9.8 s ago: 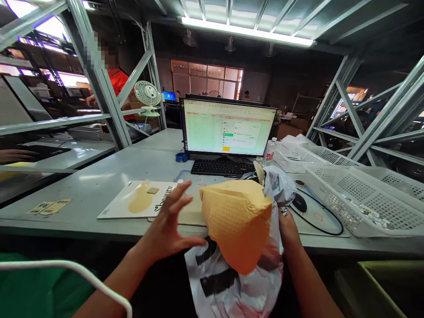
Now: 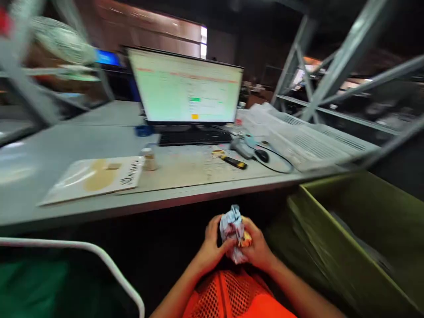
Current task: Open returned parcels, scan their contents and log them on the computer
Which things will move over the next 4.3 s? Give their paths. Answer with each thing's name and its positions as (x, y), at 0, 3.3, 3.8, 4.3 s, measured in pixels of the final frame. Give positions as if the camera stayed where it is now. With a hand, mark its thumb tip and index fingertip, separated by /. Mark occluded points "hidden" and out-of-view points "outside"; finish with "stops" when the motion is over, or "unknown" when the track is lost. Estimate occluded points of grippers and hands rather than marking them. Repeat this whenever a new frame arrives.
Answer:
small bottle with white cap: (149, 159) (149, 159) (149, 151) (175, 146)
black computer mouse: (262, 155) hidden hidden (253, 146)
left hand: (231, 237)/(224, 218) (150, 156)/(123, 142) (159, 158)/(154, 153) (185, 149)/(179, 147)

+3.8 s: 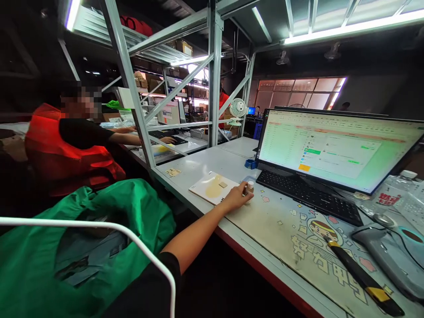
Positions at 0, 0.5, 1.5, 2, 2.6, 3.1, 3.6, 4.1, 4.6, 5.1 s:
small bottle with white cap: (249, 187) (272, 192) (276, 194) stops
left hand: (253, 196)/(251, 188) (280, 199)/(275, 193) stops

